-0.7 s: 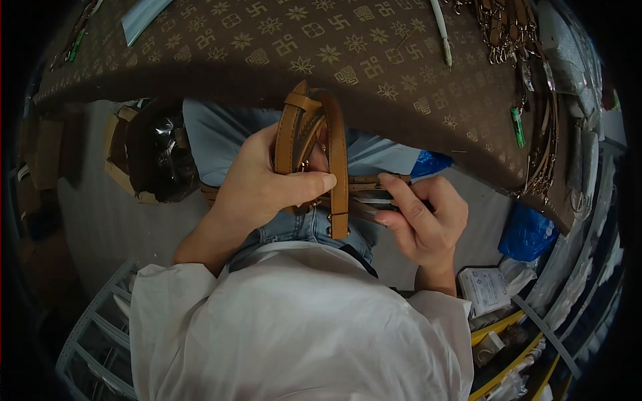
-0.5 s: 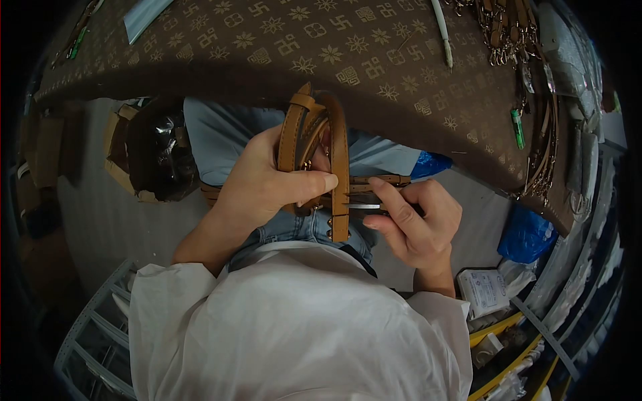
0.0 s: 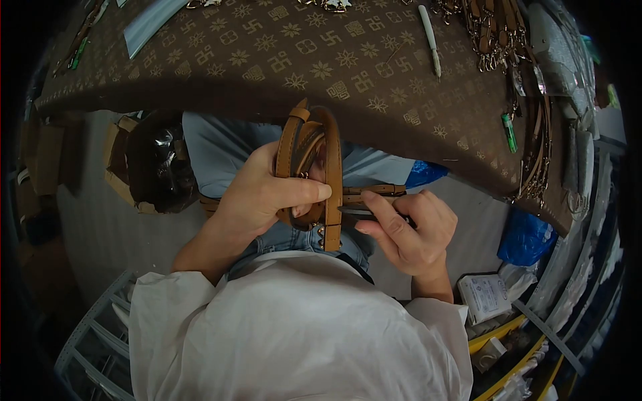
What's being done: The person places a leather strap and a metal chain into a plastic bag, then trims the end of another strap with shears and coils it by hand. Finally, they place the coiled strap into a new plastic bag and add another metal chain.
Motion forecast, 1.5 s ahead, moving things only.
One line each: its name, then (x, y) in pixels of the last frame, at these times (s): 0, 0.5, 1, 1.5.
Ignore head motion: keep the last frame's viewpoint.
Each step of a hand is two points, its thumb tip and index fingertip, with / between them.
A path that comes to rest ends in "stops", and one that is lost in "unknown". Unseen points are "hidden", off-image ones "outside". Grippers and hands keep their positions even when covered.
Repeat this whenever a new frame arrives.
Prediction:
coiled brown leather strap: (309, 168) (316, 156) (330, 161) (324, 161)
black thread shears: (371, 215) (497, 107) (516, 103) (516, 103)
left hand: (326, 190)/(325, 165) (334, 186)/(326, 162) (339, 205)/(343, 183) (286, 154)/(341, 176)
right hand: (360, 229)/(369, 195) (464, 121)/(489, 103) (376, 130)/(372, 107) (364, 128)/(333, 111)

